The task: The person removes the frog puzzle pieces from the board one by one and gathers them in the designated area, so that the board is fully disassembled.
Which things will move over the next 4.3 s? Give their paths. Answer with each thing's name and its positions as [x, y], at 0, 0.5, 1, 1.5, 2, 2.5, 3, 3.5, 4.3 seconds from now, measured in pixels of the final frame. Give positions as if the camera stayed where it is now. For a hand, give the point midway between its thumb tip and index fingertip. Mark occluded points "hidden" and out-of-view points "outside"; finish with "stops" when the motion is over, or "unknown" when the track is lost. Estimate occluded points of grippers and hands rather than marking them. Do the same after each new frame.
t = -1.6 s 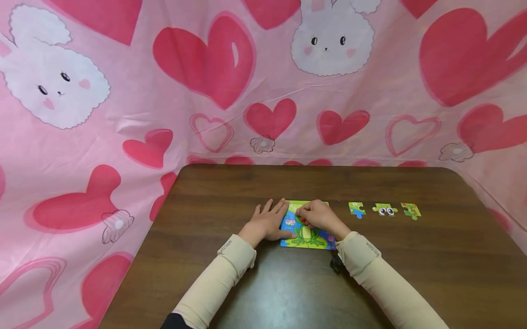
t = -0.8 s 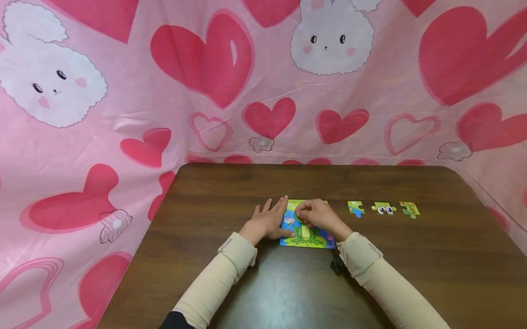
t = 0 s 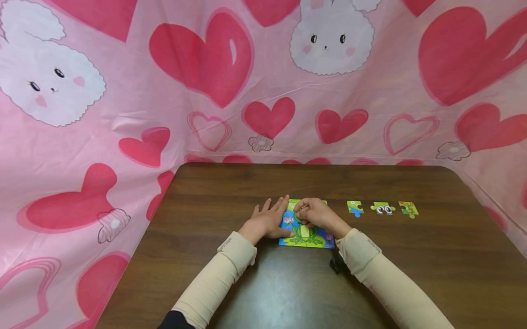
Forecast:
blue puzzle piece with pink lotus: [289, 219] [292, 219] [312, 201] [345, 195] [367, 197] [367, 207] [362, 222] [360, 226] [361, 227]
right hand: [296, 215] [297, 211] [317, 197] [351, 189] [375, 191] [375, 199] [369, 215] [367, 220] [374, 217]

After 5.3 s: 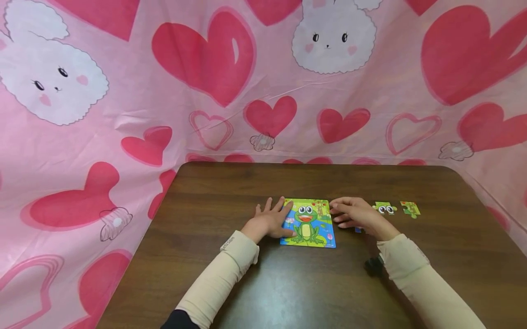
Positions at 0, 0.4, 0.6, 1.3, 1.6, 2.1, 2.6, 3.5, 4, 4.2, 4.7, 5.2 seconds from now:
frog mouth puzzle piece: [306, 220] [306, 220] [306, 220] [305, 220] [305, 220] [306, 219] [306, 218] [307, 214] [315, 207] [321, 207] [364, 205] [395, 213]
right hand: [332, 206] [312, 206] [306, 207] [302, 207] [303, 207] [304, 206] [304, 206] [308, 201] [316, 195] [323, 194] [363, 192] [396, 201]

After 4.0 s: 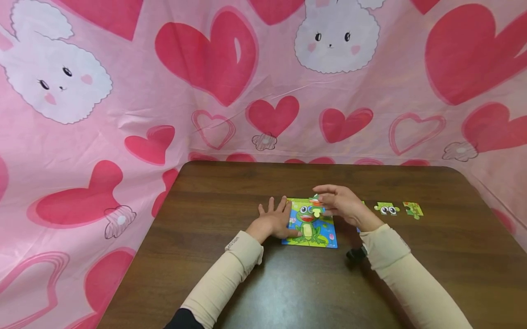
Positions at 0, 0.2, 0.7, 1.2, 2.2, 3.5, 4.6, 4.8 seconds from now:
frog mouth puzzle piece: [317, 207] [323, 207] [366, 206] [397, 213] [397, 227] [392, 230] stops
right hand: [317, 195] [324, 194] [365, 192] [398, 201] [396, 215] [402, 216] [331, 206] [323, 206]

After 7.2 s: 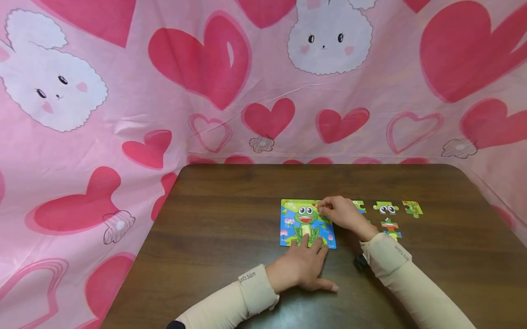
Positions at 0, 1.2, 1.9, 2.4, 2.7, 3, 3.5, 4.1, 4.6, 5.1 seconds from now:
blue and green pond puzzle piece: [324, 221] [325, 211] [366, 202] [409, 212] [421, 218] [422, 220] [420, 229] [419, 232] stops
right hand: [319, 211] [323, 200] [371, 193] [415, 203] [428, 207] [429, 210] [425, 219] [426, 223] [436, 225] [405, 212]

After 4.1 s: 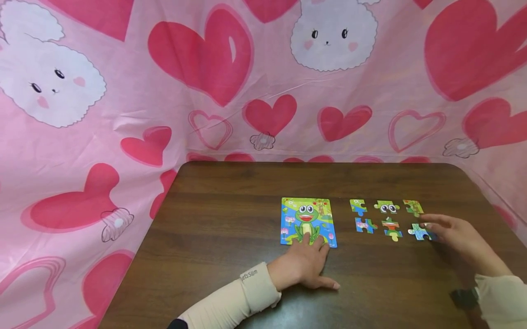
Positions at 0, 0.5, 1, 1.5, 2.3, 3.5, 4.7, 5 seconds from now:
left hand: [336, 269] [336, 266] [329, 242] [298, 223] [291, 225] [292, 225] unknown
right hand: [427, 223] [438, 224] [406, 211] [340, 204] [298, 212] [291, 216] [289, 222] [289, 223]

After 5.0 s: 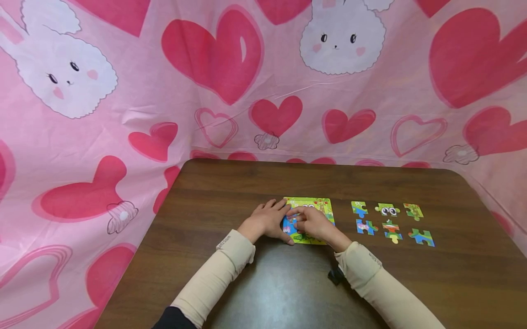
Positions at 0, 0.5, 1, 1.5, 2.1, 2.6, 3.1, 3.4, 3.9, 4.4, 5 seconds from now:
lily pad corner puzzle piece: [292, 231] [292, 228] [297, 215] [305, 209] [341, 207] [372, 209] [373, 223] [371, 235] [371, 244] [371, 244] [368, 247]
right hand: [292, 222] [292, 220] [297, 206] [301, 198] [337, 196] [369, 197] [370, 211] [367, 224] [368, 234] [371, 234] [372, 230]

